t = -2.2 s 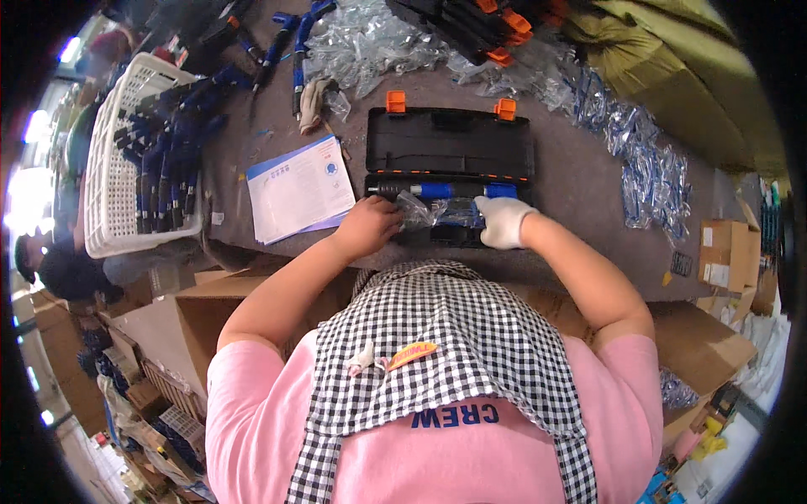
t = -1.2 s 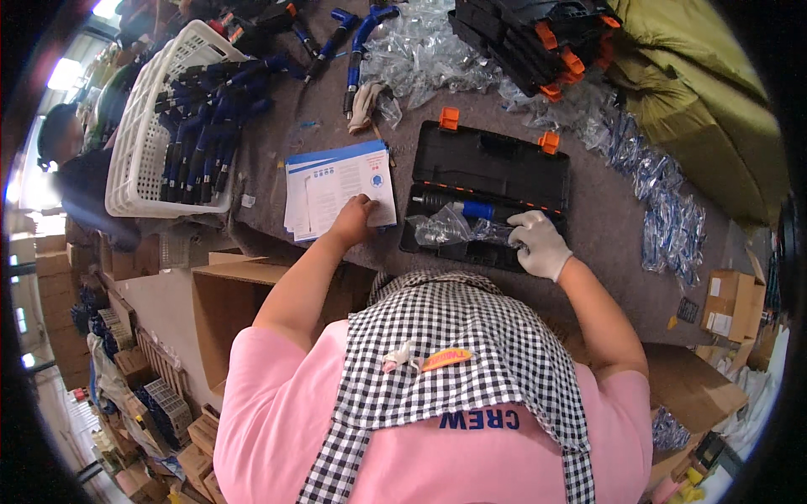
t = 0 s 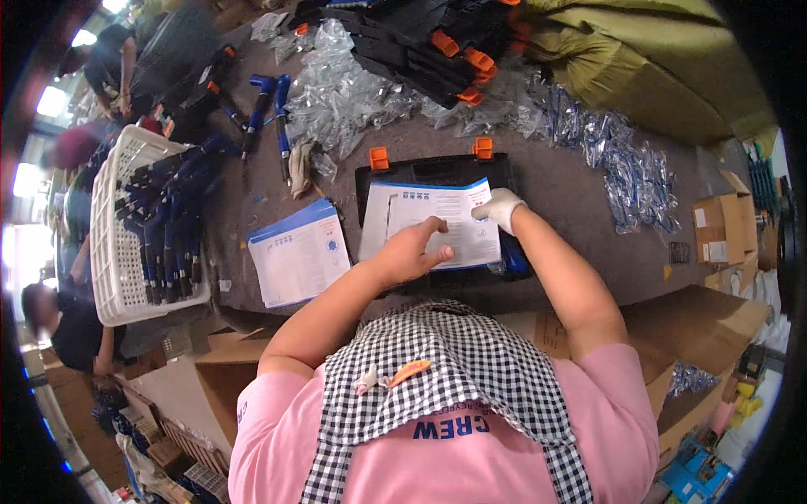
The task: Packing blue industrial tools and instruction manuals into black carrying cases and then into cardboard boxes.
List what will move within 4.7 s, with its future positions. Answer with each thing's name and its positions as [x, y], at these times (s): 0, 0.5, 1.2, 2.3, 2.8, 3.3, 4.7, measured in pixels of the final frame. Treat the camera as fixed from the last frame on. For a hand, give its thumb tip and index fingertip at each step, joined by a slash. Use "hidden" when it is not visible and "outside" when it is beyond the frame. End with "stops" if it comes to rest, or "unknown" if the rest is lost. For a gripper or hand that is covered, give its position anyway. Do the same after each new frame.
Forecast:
black carrying case with orange latches: [441, 227] [441, 227] [438, 227] [457, 264] [458, 262] [456, 237] [457, 201]
left hand: [450, 254]/[442, 231] [430, 231]/[427, 207] [377, 166]/[371, 159] [399, 327]/[397, 289] [433, 274]/[438, 260] [397, 271]/[396, 218] [434, 222]/[429, 187]
right hand: [473, 217]/[471, 210] [464, 248]/[454, 201] [471, 254]/[470, 247] [529, 324]/[527, 306] [505, 291]/[491, 245] [510, 245]/[501, 183] [507, 218]/[506, 190]

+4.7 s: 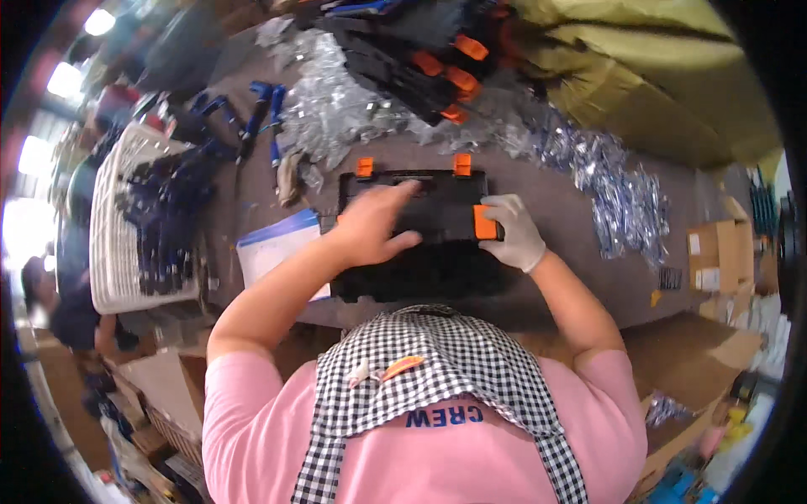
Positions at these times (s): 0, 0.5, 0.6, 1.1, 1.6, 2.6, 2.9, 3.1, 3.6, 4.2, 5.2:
black carrying case with orange latches: [429, 224] [181, 331] [162, 388] [290, 362] [270, 380] hidden hidden hidden hidden hidden hidden
black carrying case with orange latches: [414, 262] [414, 262] [414, 262] [401, 264] [412, 241] stops
blue and black spray gun: [275, 129] [275, 129] [275, 129] [275, 129] [275, 129] [285, 123] [245, 122] [384, 172] [411, 260] [420, 265] [411, 261]
left hand: [409, 242]/[407, 207] [226, 399]/[216, 392] [201, 413]/[197, 410] [312, 372]/[309, 372] [298, 312]/[294, 313] [293, 168]/[282, 165] [262, 169]/[253, 165] [328, 218]/[326, 203] [375, 274]/[365, 238] [357, 242]/[345, 215] [368, 295]/[369, 292]
right hand: [486, 242]/[485, 215] [454, 266]/[457, 232] [432, 278]/[420, 261] [424, 272]/[404, 267] [428, 296]/[420, 272] [446, 272]/[447, 252] [463, 256]/[472, 225] [466, 230]/[497, 180] [470, 273]/[477, 242] [463, 280]/[472, 248] [535, 236]/[535, 243]

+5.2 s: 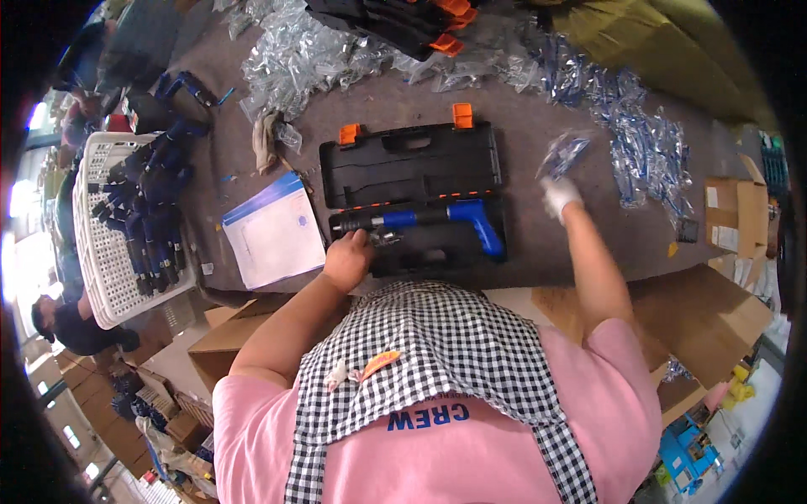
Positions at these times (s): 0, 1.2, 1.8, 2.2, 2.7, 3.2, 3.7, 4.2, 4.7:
black carrying case with orange latches: [414, 202] [414, 202] [414, 202] [414, 202] [414, 202] [414, 202] [418, 205] [417, 201] [418, 237]
blue and white instruction sheet: [274, 234] [276, 231] [276, 237] [277, 239] [324, 219] [410, 198] [410, 201] [408, 225] hidden
clear bag of blue parts: [564, 155] [444, 241] [412, 256] [408, 256] [442, 265] [442, 265] hidden hidden hidden
left hand: [366, 257]/[367, 253] [309, 269]/[305, 239] [319, 273]/[307, 241] [316, 269]/[308, 244] [368, 243]/[368, 225] [417, 214]/[415, 186] [352, 142]/[330, 127] [315, 218]/[301, 160] [352, 282]/[360, 251]
right hand: [548, 177]/[548, 185] [505, 224]/[496, 203] [444, 242]/[439, 214] [442, 235]/[427, 225] [406, 203]/[420, 183] [466, 187]/[471, 176] [443, 231]/[441, 225] [437, 239]/[438, 232] [476, 276]/[484, 259]

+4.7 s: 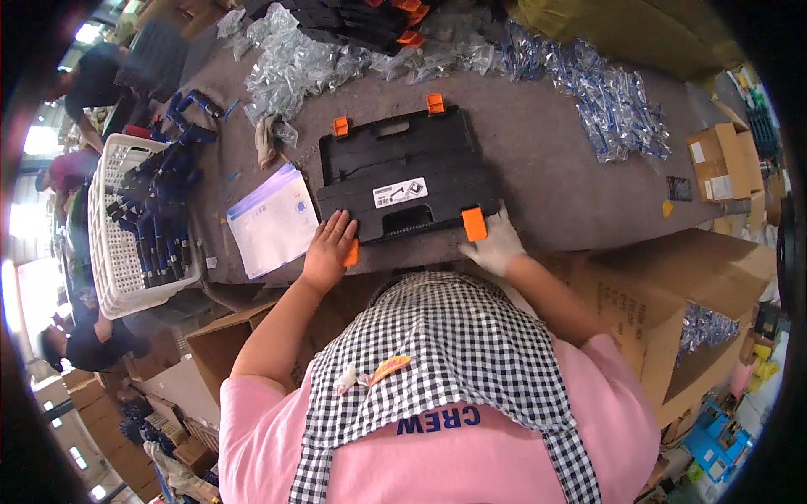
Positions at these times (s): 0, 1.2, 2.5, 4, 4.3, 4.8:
black carrying case with orange latches: [406, 202] [399, 172] [421, 187] [275, 338] [285, 370] [285, 370]
black carrying case with orange latches: [393, 141] [393, 141] [393, 141] [332, 193] [333, 187] [359, 151]
left hand: [347, 256]/[354, 221] [346, 214]/[344, 167] [419, 207]/[408, 196] [273, 341]/[273, 348] [259, 247]/[232, 215] [314, 238]/[302, 228]
right hand: [466, 239]/[473, 224] [468, 186]/[458, 146] [482, 197]/[483, 136] [411, 214]/[404, 197] [388, 227]/[381, 210] [411, 235]/[410, 217]

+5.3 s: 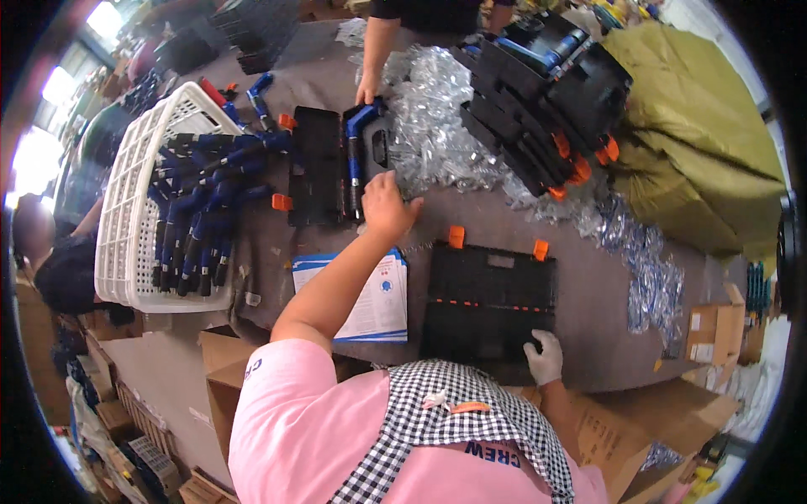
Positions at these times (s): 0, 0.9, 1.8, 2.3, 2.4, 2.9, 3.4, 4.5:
open black case holding a blue tool: [340, 166] [362, 171] [378, 198] stops
white plastic basket: [161, 202] [161, 202] [166, 221] [166, 204] [158, 214] [201, 182] [217, 157] [377, 36]
pile of blue spray guns: [204, 202] [204, 202] [210, 212] [224, 191] [218, 194] [291, 93] stops
left hand: [417, 200]/[394, 174] [403, 205]/[400, 194] [94, 345]/[98, 338] [129, 294]/[135, 267] [132, 302]/[137, 276] [170, 282]/[197, 278] [143, 204]/[143, 189] [277, 76]/[255, 93]
right hand: [529, 346]/[534, 333] [547, 324]/[555, 313] [269, 332]/[243, 293] [136, 251]/[140, 252] [140, 256]/[141, 257] [219, 130]/[226, 133] [273, 105]/[263, 106] [429, 118]/[418, 103]

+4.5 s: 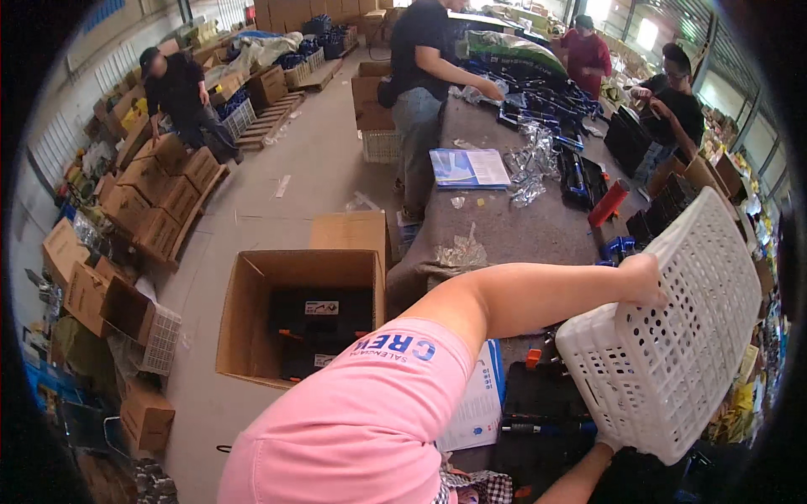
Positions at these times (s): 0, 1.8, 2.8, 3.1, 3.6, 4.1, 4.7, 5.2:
blue and black spray gun: hidden hidden hidden hidden [599, 348] outside outside outside
white plastic basket: [668, 334] [167, 318] hidden hidden hidden hidden hidden hidden
left hand: [662, 311]/[642, 284] [155, 295]/[160, 295] [485, 403]/[485, 392] [596, 391]/[577, 378] [605, 357]/[601, 352] outside [435, 464]/[468, 453] outside
right hand: [612, 411]/[622, 396] [142, 347]/[144, 338] outside outside outside outside outside outside

